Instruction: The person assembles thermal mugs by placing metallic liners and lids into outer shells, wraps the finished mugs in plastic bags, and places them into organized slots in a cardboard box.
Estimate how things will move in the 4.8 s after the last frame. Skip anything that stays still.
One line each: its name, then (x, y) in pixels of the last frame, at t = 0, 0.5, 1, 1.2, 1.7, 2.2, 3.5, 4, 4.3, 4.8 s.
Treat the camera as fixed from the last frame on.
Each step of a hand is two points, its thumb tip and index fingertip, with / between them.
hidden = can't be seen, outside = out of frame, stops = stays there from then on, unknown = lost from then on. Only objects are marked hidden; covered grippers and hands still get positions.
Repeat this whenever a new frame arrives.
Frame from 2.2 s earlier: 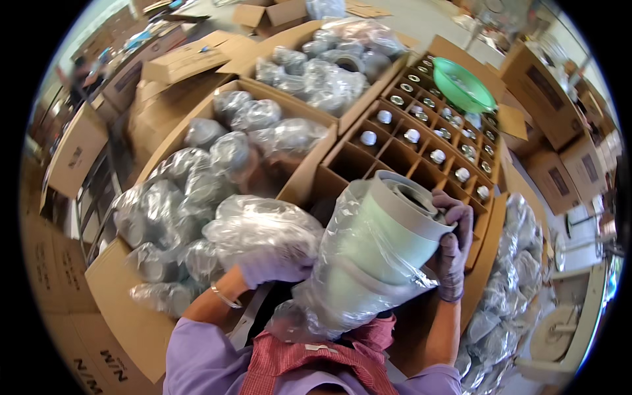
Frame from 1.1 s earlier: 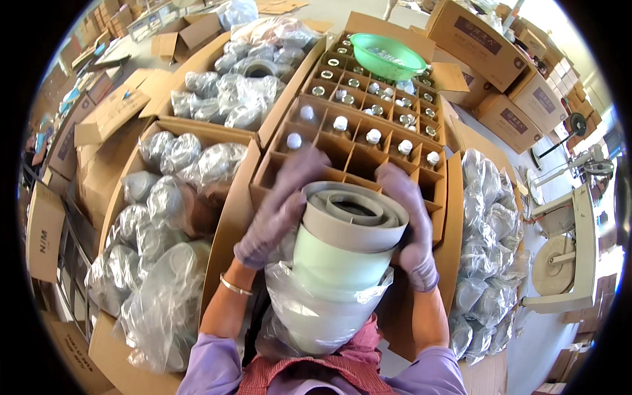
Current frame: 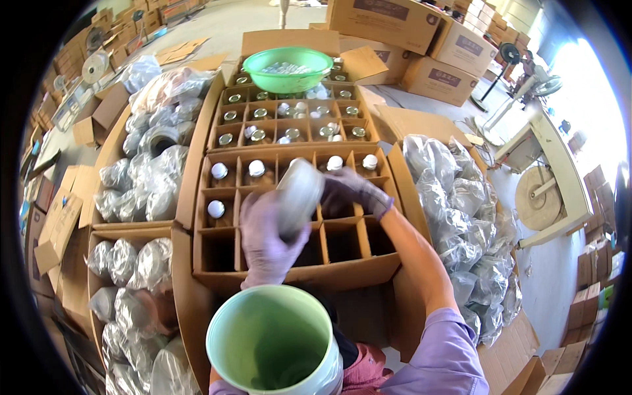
mint green flask shell: (274, 344) (274, 344) (274, 344) (293, 350) (301, 355) (299, 357) (297, 366) (330, 372) (323, 357) (326, 379)
gray flask base lid: (298, 197) (280, 200) (218, 187) (176, 210) (202, 326) (182, 252) (283, 300) (349, 363) (340, 306) (339, 381)
clear plastic bag: (331, 375) (331, 375) (331, 375) (331, 375) (331, 375) (331, 375) (331, 375) outside outside outside
silver flask liner: (368, 167) (375, 170) (324, 181) (258, 209) (267, 311) (276, 328) hidden hidden hidden hidden
left hand: (299, 220)/(281, 194) (260, 209)/(275, 193) (268, 181)/(293, 158) (228, 196)/(246, 165) (224, 327)/(221, 284) (181, 275)/(159, 263) (251, 301)/(267, 292) (289, 360)/(300, 326) outside/(315, 353) outside/(282, 346)
right hand: (318, 173)/(315, 191) (373, 165)/(376, 152) (305, 257)/(278, 249) (316, 284)/(294, 233) (307, 302)/(286, 228) (271, 305)/(284, 285) (332, 284)/(297, 266) outside/(343, 349) (348, 329)/(340, 289) outside/(336, 379)

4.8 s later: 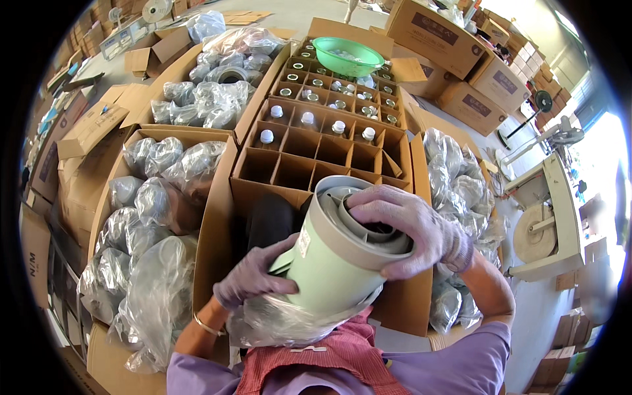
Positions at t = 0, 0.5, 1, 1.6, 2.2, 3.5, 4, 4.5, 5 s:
mint green flask shell: (331, 272) (323, 237) (310, 255) (309, 260) (288, 259) (141, 234) (169, 245) (187, 235) (191, 221)
gray flask base lid: (361, 219) (341, 176) (319, 183) (330, 183) (303, 182) (188, 202) (188, 207) (187, 211) (191, 211)
clear plastic bag: (291, 321) (297, 301) (304, 285) (312, 276) (282, 264) (125, 247) (160, 265) (179, 268) (178, 280)
left hand: (298, 289)/(300, 236) (280, 280)/(285, 234) (312, 151)/(316, 130) (315, 212)/(309, 204) (290, 120)/(298, 120) (149, 266)/(151, 261) (213, 241)/(214, 237) (195, 299)/(178, 286) (169, 213)/(172, 215)
right hand: (377, 278)/(358, 221) (376, 154)/(359, 159) (384, 235)/(342, 175) (363, 147)/(318, 170) (331, 251)/(329, 166) (212, 164)/(212, 165) (186, 239)/(171, 213) (203, 252)/(196, 227) (214, 275)/(209, 244)

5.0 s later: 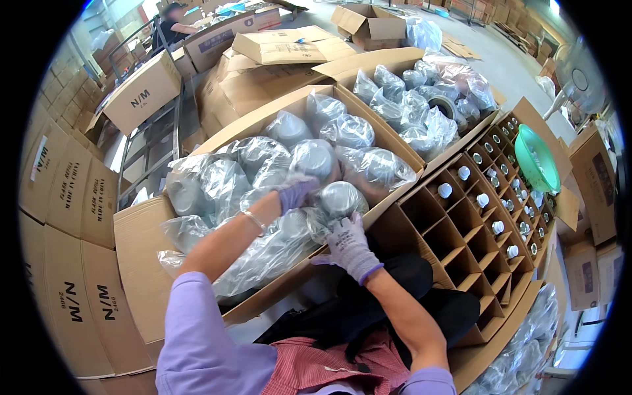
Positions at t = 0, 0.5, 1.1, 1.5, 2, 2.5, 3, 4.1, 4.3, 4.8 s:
pink flask shell: (316, 164) (318, 164) (334, 134) (427, 208) (423, 320) (441, 336) (412, 388) (402, 381) (407, 386) (428, 323)
gray flask base lid: (312, 158) (318, 158) (406, 175) (517, 205) (481, 285) (500, 318) outside outside outside (484, 291)
clear plastic bag: (316, 164) (318, 164) (335, 114) (392, 213) (417, 340) (432, 362) (430, 378) (407, 357) (441, 359) (415, 338)
left hand: (315, 179)/(317, 183) (327, 188)/(321, 193) (330, 146)/(329, 142) (363, 225)/(377, 211) (466, 192)/(484, 217) (500, 265)/(491, 284) (415, 385)/(460, 353) (417, 306)/(432, 296) (423, 360)/(459, 330) (458, 272)/(470, 259)
right hand: (312, 262)/(329, 234) (332, 207)/(339, 187) (325, 222)/(323, 204) (527, 220)/(502, 193) (450, 358)/(481, 287) (512, 364)/(509, 314) outside outside outside (503, 323)/(492, 309)

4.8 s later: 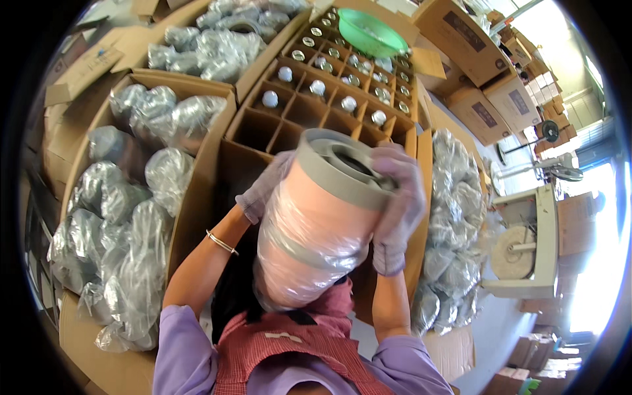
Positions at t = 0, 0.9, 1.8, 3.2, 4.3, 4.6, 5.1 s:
pink flask shell: (318, 232) (314, 223) (311, 221) (314, 216) (313, 215) (314, 211) (319, 213)
gray flask base lid: (348, 166) (343, 162) (327, 155) (328, 153) (328, 154) (328, 153) (340, 157)
clear plastic bag: (308, 257) (301, 275) (311, 261) stops
left hand: (315, 164)/(325, 145) (320, 120)/(336, 150) (306, 121)/(332, 147) (310, 121)/(334, 146) stops
right hand: (400, 186)/(377, 179) (341, 269)/(349, 235) (342, 174)/(351, 166) (348, 170)/(355, 166) (350, 167)/(355, 166) (349, 166)/(355, 165) (371, 172)/(364, 169)

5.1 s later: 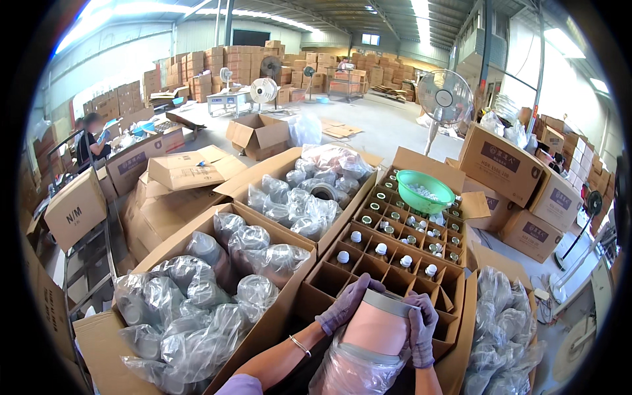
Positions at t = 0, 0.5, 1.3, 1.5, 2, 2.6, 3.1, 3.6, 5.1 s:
pink flask shell: (369, 343) (372, 340) (373, 342) (372, 344) (378, 333) stops
gray flask base lid: (389, 300) (391, 301) (386, 303) (386, 307) (392, 300) (392, 300) (395, 266) (403, 278) (360, 253)
silver flask liner: (430, 274) (430, 274) (430, 274) (430, 274) (430, 274) (430, 274) (430, 274) (430, 274) (446, 260)
left hand: (368, 274)/(383, 288) (369, 273)/(392, 292) (365, 273)/(390, 294) (368, 279)/(388, 299) (356, 267)/(369, 267) (347, 278)/(355, 260) (391, 255)/(386, 250) (410, 289)/(400, 268) (379, 264)/(392, 265)
right hand: (410, 310)/(406, 308) (420, 309)/(410, 312) (390, 322)/(405, 311) (388, 326)/(404, 315) (431, 307)/(431, 293) (424, 309)/(423, 296) (418, 272)/(421, 256) (408, 279)/(391, 274) (435, 247)/(442, 239)

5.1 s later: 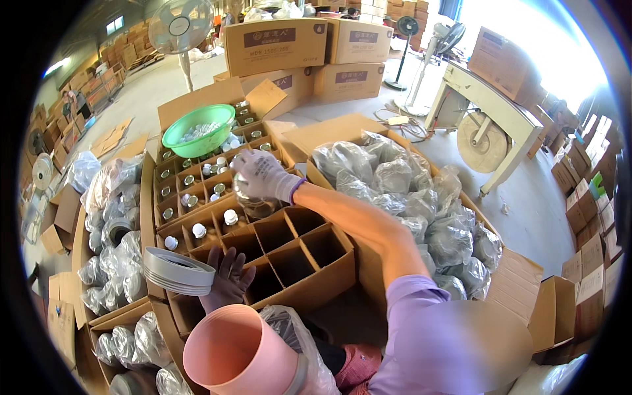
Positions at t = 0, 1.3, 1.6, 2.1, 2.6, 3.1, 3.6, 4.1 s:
pink flask shell: (242, 355) (273, 373) (268, 372) (270, 374) (266, 370) (266, 370) (271, 376) (270, 366)
gray flask base lid: (179, 271) (185, 345) (176, 305) (191, 289) (168, 247) (227, 298) (247, 317) (244, 306)
silver flask liner: (257, 196) (234, 350) (226, 351) (225, 362) (225, 360) (225, 360) hidden hidden
left hand: (202, 263)/(215, 247) (213, 337)/(213, 299) (175, 326)/(190, 305) (184, 298)/(171, 290) (172, 269)/(158, 260) (212, 323)/(204, 295) (223, 331)/(229, 317) (215, 308)/(224, 299)
right hand: (239, 184)/(241, 169) (246, 303)/(232, 296) (242, 321)/(231, 310) (254, 331)/(231, 323) (200, 279)/(176, 232) (259, 263)/(237, 262) (276, 312)/(254, 290) (268, 316)/(264, 295)

